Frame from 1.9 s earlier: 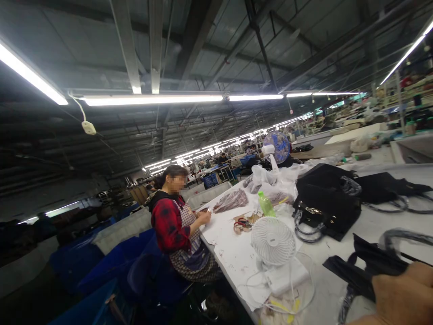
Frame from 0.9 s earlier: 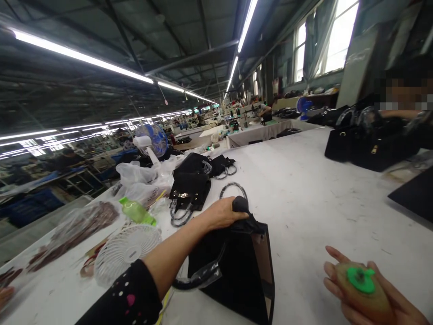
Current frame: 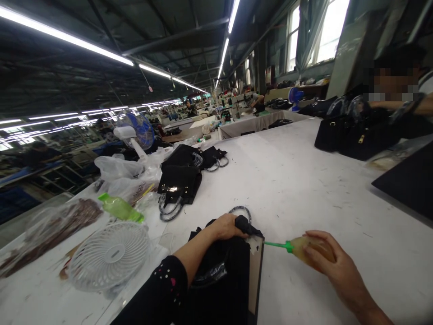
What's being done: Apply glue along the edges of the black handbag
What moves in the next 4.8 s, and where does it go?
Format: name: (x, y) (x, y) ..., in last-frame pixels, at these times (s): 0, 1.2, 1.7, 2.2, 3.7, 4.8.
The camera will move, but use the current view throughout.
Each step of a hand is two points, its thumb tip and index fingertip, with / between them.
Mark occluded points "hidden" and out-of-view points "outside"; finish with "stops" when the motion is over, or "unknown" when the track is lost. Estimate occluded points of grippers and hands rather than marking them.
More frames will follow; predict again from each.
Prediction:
black handbag: (227, 275) (225, 283) (226, 286) stops
glue bottle with green nozzle: (308, 250) (296, 246) (296, 248) (298, 248) (300, 249) (305, 277)
right hand: (306, 244)/(307, 237) (292, 250)/(289, 244) (292, 249)/(289, 243) (298, 249)/(296, 242) (299, 252)/(298, 244) (306, 282)/(303, 273)

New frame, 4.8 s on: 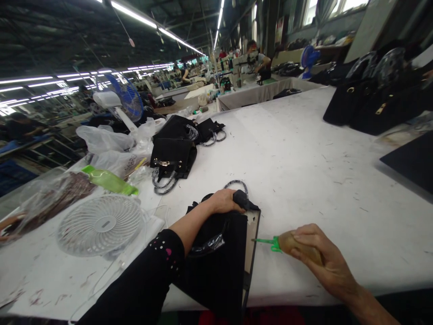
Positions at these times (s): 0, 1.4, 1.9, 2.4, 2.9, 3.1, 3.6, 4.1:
glue bottle with green nozzle: (296, 247) (296, 273) (297, 280) (297, 297) (296, 302) (297, 292) (295, 302) (297, 316)
right hand: (297, 251)/(295, 244) (297, 275)/(291, 266) (296, 287)/(289, 281) (291, 289)/(289, 287) (292, 294)/(290, 294) (295, 299)/(294, 293) (293, 309)/(290, 307) (292, 311)/(291, 311)

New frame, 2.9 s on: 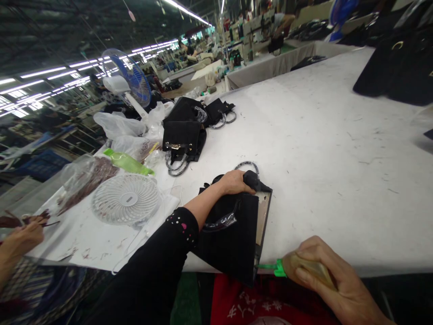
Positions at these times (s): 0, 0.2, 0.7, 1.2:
glue bottle with green nozzle: (304, 271) (306, 263) (304, 271) (305, 283)
right hand: (301, 264)/(298, 264) (303, 268)/(302, 263) (301, 277)/(298, 274) (300, 278)/(299, 278)

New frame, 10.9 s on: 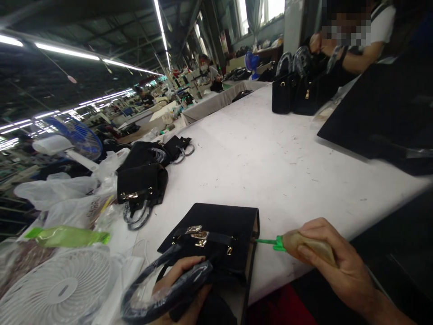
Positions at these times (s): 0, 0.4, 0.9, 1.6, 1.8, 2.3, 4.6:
glue bottle with green nozzle: (306, 247) (301, 261) (300, 261) (310, 298) (302, 267) (308, 287) hidden
right hand: (301, 246)/(300, 240) (300, 263)/(298, 260) (295, 258)/(292, 253) (301, 284)/(297, 277) (301, 275)/(296, 269) (310, 296)/(304, 286) unknown

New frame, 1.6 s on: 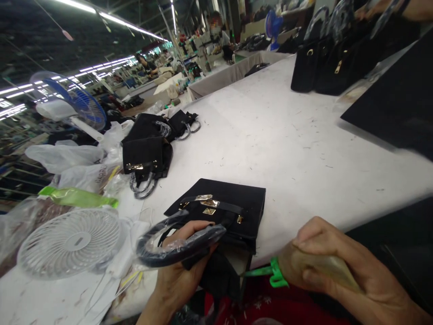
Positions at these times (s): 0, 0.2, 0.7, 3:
glue bottle with green nozzle: (315, 272) (309, 244) (313, 262) hidden
right hand: (305, 258)/(303, 252) (306, 251)/(303, 245) (313, 270)/(310, 261) unknown

